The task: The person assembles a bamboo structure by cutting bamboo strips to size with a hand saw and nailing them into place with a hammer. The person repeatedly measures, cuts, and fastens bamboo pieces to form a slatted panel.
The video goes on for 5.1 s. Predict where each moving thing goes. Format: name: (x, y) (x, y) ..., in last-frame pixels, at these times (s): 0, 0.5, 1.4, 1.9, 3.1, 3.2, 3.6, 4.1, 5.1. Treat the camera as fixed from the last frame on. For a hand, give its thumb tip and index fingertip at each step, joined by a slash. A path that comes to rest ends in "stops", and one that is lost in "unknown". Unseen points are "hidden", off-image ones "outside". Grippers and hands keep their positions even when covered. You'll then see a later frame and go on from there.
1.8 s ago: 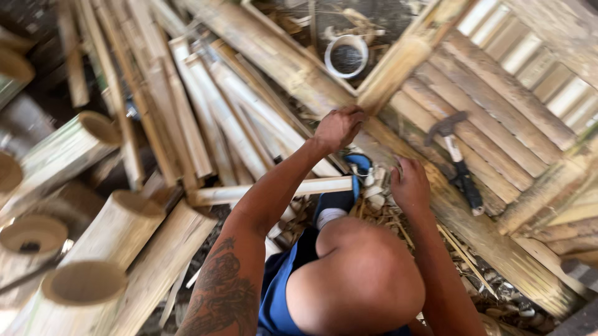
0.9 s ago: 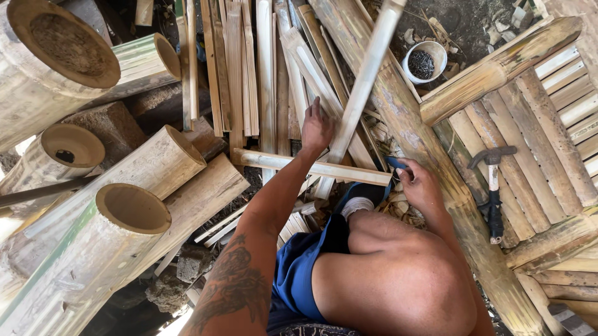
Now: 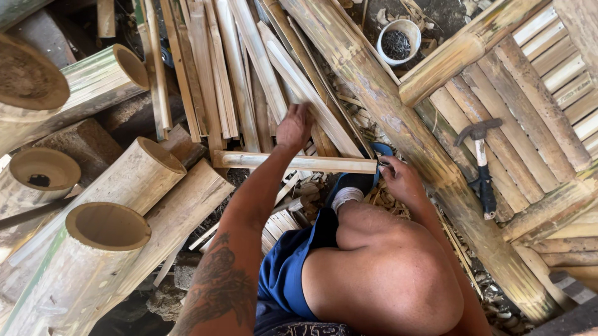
tan bamboo slat: (310, 91) (296, 82) (330, 104) (502, 106) outside outside outside outside (554, 328)
whitish split bamboo strip: (260, 61) (240, 51) (240, 51) (240, 51) (240, 51) (240, 51) hidden hidden hidden
left hand: (314, 119)/(304, 99) (284, 88)/(271, 70) (308, 80)/(316, 78) (447, 117)/(477, 63) outside outside outside outside outside
right hand: (380, 168)/(381, 158) (382, 171)/(382, 162) (387, 168)/(388, 158) (484, 173)/(472, 163) outside outside outside outside outside

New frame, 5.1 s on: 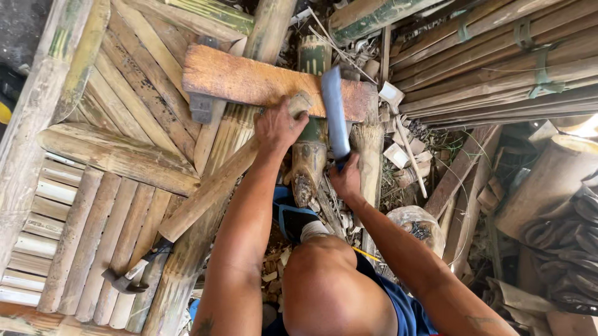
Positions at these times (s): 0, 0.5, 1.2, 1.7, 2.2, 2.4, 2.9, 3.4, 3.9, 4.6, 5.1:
machete with blue handle: (336, 117) (307, 74) (293, 77) (311, 55) (316, 56) (335, 42) (325, 45) (335, 70) (316, 67) (325, 72) (310, 68)
tan bamboo slat: (234, 168) (234, 171) (234, 166) (295, 133) (305, 139) (302, 112) (305, 122) (301, 123) (299, 141) (293, 144) (240, 137)
left hand: (306, 112)/(285, 92) (309, 116)/(288, 105) (303, 127)/(273, 107) (284, 168)/(280, 159) (293, 173)/(289, 156) (286, 160)/(282, 140) (291, 151)/(285, 135) (288, 159)/(286, 143) (286, 169)/(281, 152) (286, 170)/(273, 144) (264, 136)/(272, 96)
right hand: (334, 161)/(350, 147) (331, 133)/(335, 118) (320, 128)/(328, 121) (328, 106)/(337, 100) (333, 109)/(344, 105) (340, 102)/(348, 93) (340, 91)/(352, 82) (341, 91)/(355, 78) (343, 114)/(355, 99) (343, 133)/(356, 117) (331, 124)/(339, 114)

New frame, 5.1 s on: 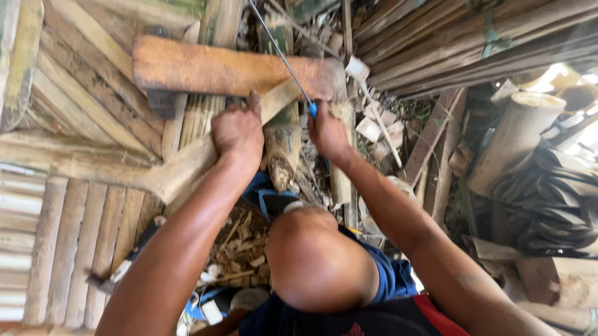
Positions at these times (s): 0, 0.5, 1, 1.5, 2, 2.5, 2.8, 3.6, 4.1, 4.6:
claw hammer with black grip: (126, 261) (126, 261) (126, 261) (126, 261) (126, 261) (126, 261) (126, 261) (126, 261) (74, 298) outside
machete with blue handle: (287, 65) (293, 79) (261, 116) stops
tan bamboo slat: (224, 138) (131, 152) outside outside outside outside outside outside outside outside
left hand: (247, 134)/(251, 94) (161, 169)/(148, 123) outside outside outside outside outside outside outside outside
right hand: (313, 117)/(320, 107) (306, 133)/(323, 108) (38, 199)/(16, 187) outside outside outside outside outside (54, 296)/(61, 281) (64, 333)/(69, 321)

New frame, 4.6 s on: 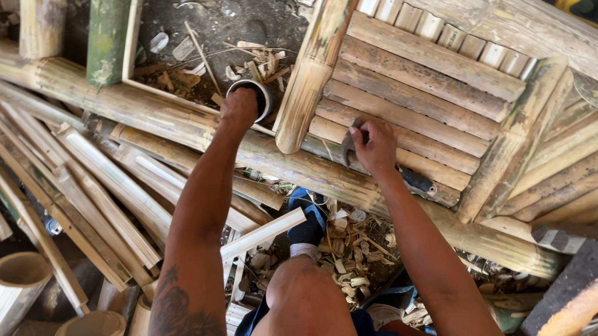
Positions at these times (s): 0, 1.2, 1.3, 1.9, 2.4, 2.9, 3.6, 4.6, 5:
claw hammer with black grip: (385, 166) (520, 158) (541, 145) (578, 125) (575, 120) (550, 122) (537, 133) (355, 126) (385, 78)
tan bamboo slat: (435, 57) (435, 51) (432, 52) (441, 43) (443, 59) stops
left hand: (250, 105)/(247, 102) (537, 82)/(546, 78) (531, 84)/(538, 82) (538, 80)/(540, 78) (530, 68)/(560, 63) (535, 60)/(572, 45) (343, 58)/(352, 55) (243, 98)/(243, 95) (326, 33)/(329, 26)
right hand: (351, 128)/(360, 132) (521, 157)/(527, 156) (538, 152)/(564, 139) (560, 129)/outside (557, 129)/outside (539, 135)/(579, 110) (526, 139)/(566, 123) (353, 134)/(360, 106) (382, 102)/(387, 61)

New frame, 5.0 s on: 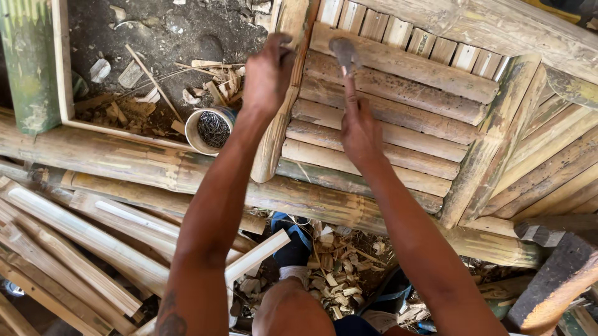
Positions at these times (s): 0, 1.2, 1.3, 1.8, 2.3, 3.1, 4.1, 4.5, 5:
claw hammer with black grip: (350, 91) (344, 70) (350, 71) (357, 75) (339, 70) (335, 62) (358, 165) stops
pale bamboo slat with a node at one end: (149, 224) (149, 224) (149, 224) (149, 224) (149, 224) (149, 224) (149, 224) (141, 230) (73, 227)
left hand: (283, 50)/(286, 42) (310, 29)/(311, 26) (321, 33)/(315, 26) (326, 51)/outside (322, 52)/outside (325, 47)/outside (260, 220)/(259, 208) (167, 269)/(146, 266) (132, 270)/(111, 267)
right hand: (350, 115)/(351, 76) (346, 86)/(370, 50) (347, 86)/(366, 43) (353, 88)/(376, 52) (338, 83)/(358, 54) (334, 79)/(346, 37) (299, 228)/(290, 212) (262, 265)/(250, 249) (271, 264)/(263, 248)

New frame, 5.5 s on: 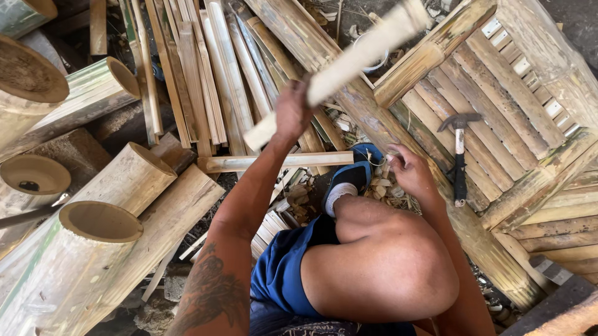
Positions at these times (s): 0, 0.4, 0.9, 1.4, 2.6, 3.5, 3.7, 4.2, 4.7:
pale bamboo slat with a node at one end: (336, 75) (384, 148) (528, 105) (583, 91) (566, 82) (564, 83) (562, 81) (577, 102) (506, 270)
left hand: (321, 102)/(312, 70) (379, 161)/(383, 130) (532, 101)/(577, 90) (597, 82)/outside outside outside outside outside outside
right hand: (389, 159)/(389, 144) (455, 154)/(450, 153) outside outside outside outside outside outside outside

